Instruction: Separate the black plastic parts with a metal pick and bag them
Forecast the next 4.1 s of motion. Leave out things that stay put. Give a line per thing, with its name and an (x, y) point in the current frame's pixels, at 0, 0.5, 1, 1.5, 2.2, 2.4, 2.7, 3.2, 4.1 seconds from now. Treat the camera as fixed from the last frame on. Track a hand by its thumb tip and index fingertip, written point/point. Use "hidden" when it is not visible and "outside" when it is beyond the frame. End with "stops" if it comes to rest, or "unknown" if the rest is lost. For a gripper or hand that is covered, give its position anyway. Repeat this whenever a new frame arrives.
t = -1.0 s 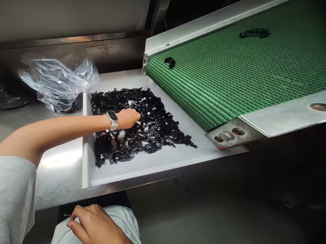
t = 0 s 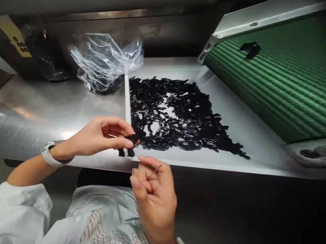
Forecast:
thin metal pick: (154, 172) (129, 161) (120, 158) (122, 155) (119, 150) (115, 153) (115, 151) (119, 151) (118, 163)
black plastic part: (131, 139) (100, 145) (101, 149) (105, 157) (105, 151) (100, 147) (99, 147) (98, 150) (90, 142)
black plastic part: (126, 150) (119, 150) (117, 154) (121, 151) (112, 148) (109, 149) (107, 149) (109, 149) (97, 148)
left hand: (135, 149)/(133, 140) (101, 142)/(106, 140) (104, 147)/(109, 147) (109, 163)/(106, 164) (102, 161)/(106, 163) (102, 160)/(100, 153) (100, 160)/(97, 152) (95, 159)/(98, 160) (96, 144)/(93, 142)
right hand: (130, 173)/(134, 161) (112, 160)/(112, 163) (113, 161)/(110, 163) (116, 155)/(112, 154) (108, 155)/(105, 156) (105, 156)/(101, 156) (106, 154)/(102, 159) (110, 154)/(105, 161) (101, 160)/(106, 170)

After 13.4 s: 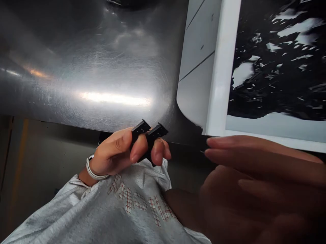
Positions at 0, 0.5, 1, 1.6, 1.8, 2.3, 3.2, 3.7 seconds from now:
thin metal pick: hidden (229, 163) (232, 154) (206, 149) (198, 141) (199, 140) (201, 142) (219, 156)
black plastic part: (139, 131) (145, 140) (147, 138) (149, 141) (150, 143) (150, 142) (127, 98) (135, 107)
black plastic part: (155, 135) (162, 146) (163, 145) (163, 149) (170, 147) (164, 149) (146, 104) (163, 110)
left hand: (133, 130)/(126, 163) (135, 137)/(126, 170) (139, 132)/(125, 166) (143, 135)/(127, 165) (148, 135)/(135, 171) (140, 137)/(125, 165) (112, 87)/(121, 135) unknown

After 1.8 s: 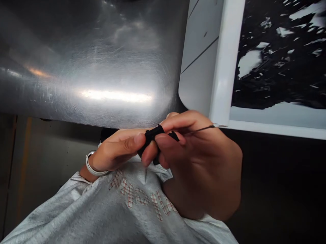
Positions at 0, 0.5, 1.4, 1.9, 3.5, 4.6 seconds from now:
thin metal pick: (200, 130) (201, 128) (203, 131) (222, 144) (206, 147) (190, 156)
black plastic part: (150, 136) (150, 135) (125, 88) (133, 97) hidden hidden
black plastic part: (171, 138) (165, 141) (144, 93) (162, 98) hidden hidden
left hand: (148, 126)/(136, 165) (140, 128)/(126, 159) (108, 74)/(121, 128) unknown
right hand: (145, 128)/(160, 138) (176, 128)/(160, 134) (175, 134)/(165, 122) (198, 136)/(171, 127) (212, 143)/(156, 149) (179, 152)/(159, 160)

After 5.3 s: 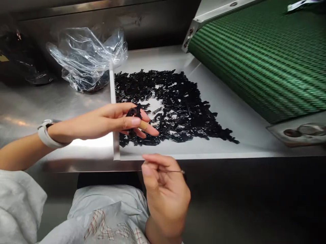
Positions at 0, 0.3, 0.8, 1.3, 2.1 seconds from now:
thin metal pick: (167, 171) (135, 169) (136, 179) (140, 182) (129, 183)
black plastic part: (133, 113) (99, 143) (81, 157) (83, 160) (87, 165)
black plastic part: (140, 122) (110, 158) (119, 161) (116, 162) (101, 176)
left hand: (149, 124)/(148, 126) (107, 145)/(118, 141) (90, 160)/(85, 161) (87, 150)/(85, 169) (82, 157)/(84, 186)
right hand: (138, 162)/(136, 159) (109, 160)/(110, 164) (114, 175)/(112, 173) (121, 167)/(116, 184) (104, 173)/(119, 193)

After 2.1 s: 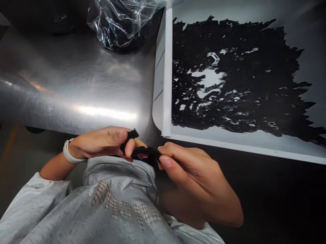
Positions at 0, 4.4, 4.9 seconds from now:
thin metal pick: (193, 171) hidden (201, 164)
black plastic part: (147, 153) (138, 132) (141, 134)
left hand: (127, 127)/(121, 158) (116, 138)/(140, 168) (119, 140)/(142, 172)

